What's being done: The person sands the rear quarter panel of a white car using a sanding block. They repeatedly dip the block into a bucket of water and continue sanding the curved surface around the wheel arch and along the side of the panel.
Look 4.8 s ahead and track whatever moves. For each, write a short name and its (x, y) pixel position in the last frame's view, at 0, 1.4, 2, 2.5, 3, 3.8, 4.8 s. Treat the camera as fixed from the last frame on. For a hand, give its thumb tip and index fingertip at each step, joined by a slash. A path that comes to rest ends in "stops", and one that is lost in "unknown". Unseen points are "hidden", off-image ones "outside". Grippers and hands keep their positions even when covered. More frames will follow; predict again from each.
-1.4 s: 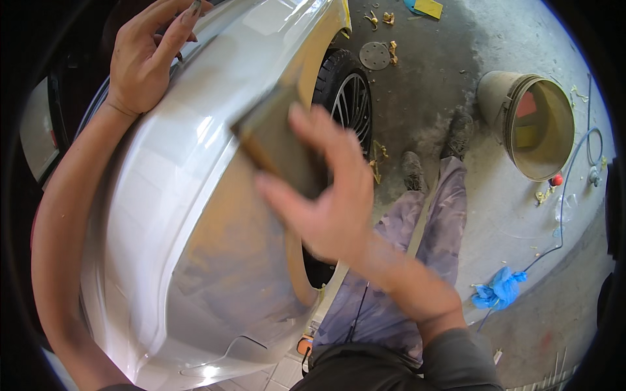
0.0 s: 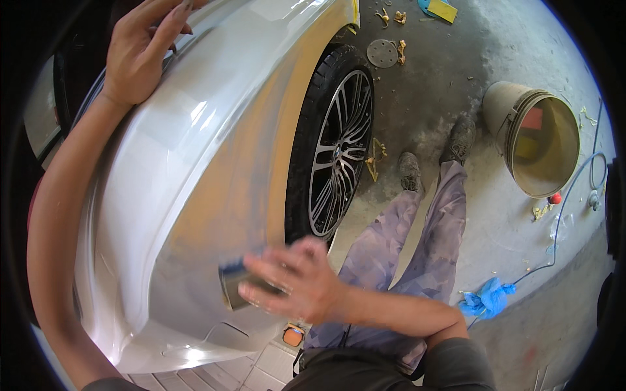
olive-green sanding block: (252, 281) (331, 243) (262, 251) (226, 249) (223, 247) (206, 255) (254, 304)
left hand: (177, 15)/(195, 9) (206, 343)/(199, 383) (328, 321)/(328, 312) (354, 296)/(353, 286) (349, 287)/(348, 277) (348, 283)/(347, 273) (371, 273)/(365, 257)
right hand: (269, 286)/(241, 280) (370, 264)/(317, 257) (230, 244)/(244, 200) (197, 244)/(195, 189) (204, 260)/(219, 216) (184, 273)/(205, 215) (231, 296)/(237, 279)

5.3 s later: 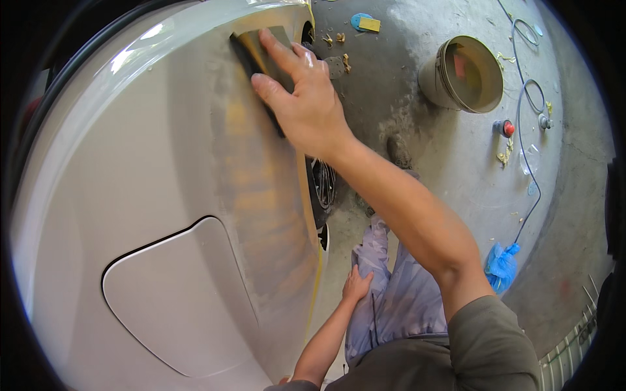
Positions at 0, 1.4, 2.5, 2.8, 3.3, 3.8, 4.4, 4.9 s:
olive-green sanding block: (269, 78) (442, 63) (269, 28) (264, 107) (283, 215) (263, 193) (270, 78) (260, 185)
left hand: (371, 273)/(354, 263) (397, 203)/(378, 193) (400, 158)/(392, 148) (411, 171)/(402, 163) (412, 178)/(404, 172) (396, 174)/(390, 167) stops
right hand: (256, 129)/(257, 74) (443, 58)/(432, 37) (326, 19)/(293, 21) (281, 103)/(270, 138) (300, 190)/(287, 222) (275, 167)/(259, 190) (276, 101)/(254, 114) (277, 170)/(262, 191)

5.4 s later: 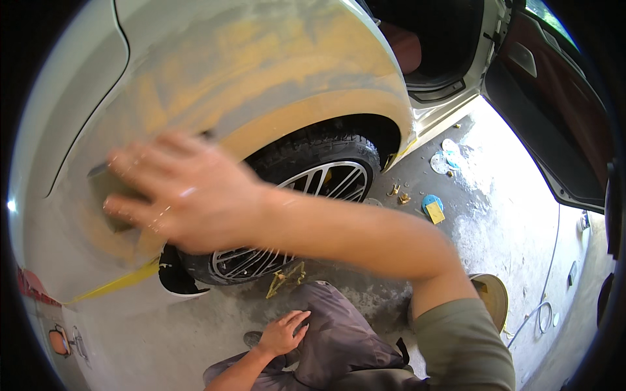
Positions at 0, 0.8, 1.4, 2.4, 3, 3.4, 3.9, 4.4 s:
olive-green sanding block: (142, 184) (165, 160) (358, 68) (265, 84) (397, 93) (397, 91) (261, 99) (135, 213)
left hand: (308, 329)/(310, 315) (306, 330)/(307, 314) (308, 335)/(309, 320) (295, 336)/(294, 320) (294, 337)/(296, 321) (292, 339)/(293, 325) (300, 338)/(300, 322) (320, 329)/(323, 312)
right hand: (181, 191)/(142, 173) (205, 167)/(170, 145) (308, 105)/(295, 66) (279, 121)/(274, 74) (356, 112)/(374, 75) (359, 110)/(377, 77) (272, 129)/(263, 94) (161, 227)/(131, 215)

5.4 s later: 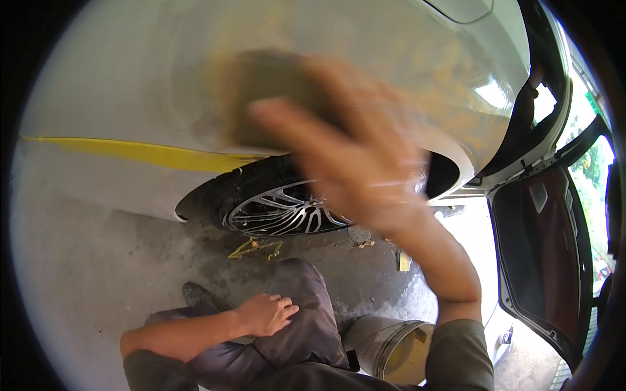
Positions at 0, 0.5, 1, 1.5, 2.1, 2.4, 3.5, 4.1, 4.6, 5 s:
olive-green sanding block: (284, 103) (341, 108) (233, 60) (341, 47) (295, 70) (252, 84) (422, 341) (422, 348) (402, 348) (419, 341)
left hand: (287, 323)/(294, 309) (284, 325)/(290, 310) (281, 312)/(287, 297) (279, 316)/(284, 300) (275, 318)/(281, 300) (277, 305)/(283, 291) (281, 292)/(289, 281) (288, 301)/(292, 286) (286, 300)/(291, 286) (223, 279)/(225, 265)
right hand: (322, 140)/(291, 99) (318, 134)/(306, 101) (298, 90)/(249, 41) (369, 72)/(332, 7) (323, 112)/(338, 54) (312, 129)/(304, 82) (386, 354)/(389, 347) (401, 365)/(402, 352) (370, 352)/(368, 347) (370, 344)/(362, 344)

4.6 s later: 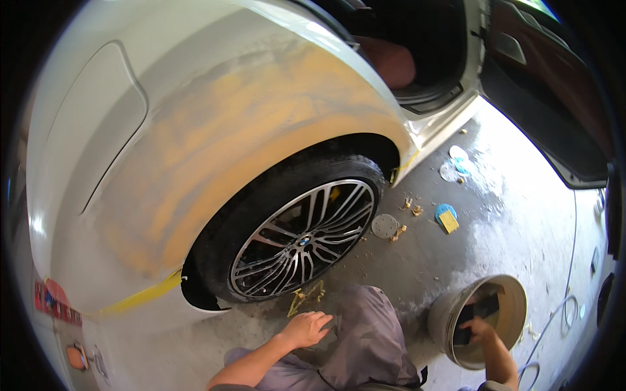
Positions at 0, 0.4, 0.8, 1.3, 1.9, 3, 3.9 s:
olive-green sanding block: (466, 325) (482, 307) stops
black sandpaper pad with yellow backing: hidden hidden (493, 326) (358, 118) (286, 91) (240, 120) (300, 99)
left hand: (329, 332)/(331, 318) (268, 337)/(267, 327) (262, 373)/(257, 355) outside/(256, 362) outside/(246, 368) unknown
right hand: (461, 331)/(459, 325) (461, 320)/(456, 323) (497, 320)/(488, 315) (368, 129)/(367, 119) (225, 106)/(289, 59) (202, 114)/(266, 72) (237, 111)/(309, 75)

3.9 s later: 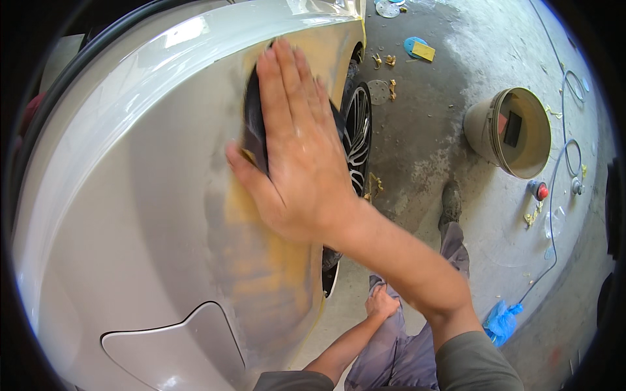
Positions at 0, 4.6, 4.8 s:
black sandpaper pad with yellow backing: (289, 122) (273, 122) (276, 312)
right hand: (243, 193)/(268, 89) (225, 237)/(209, 162) (261, 322)/(225, 293)

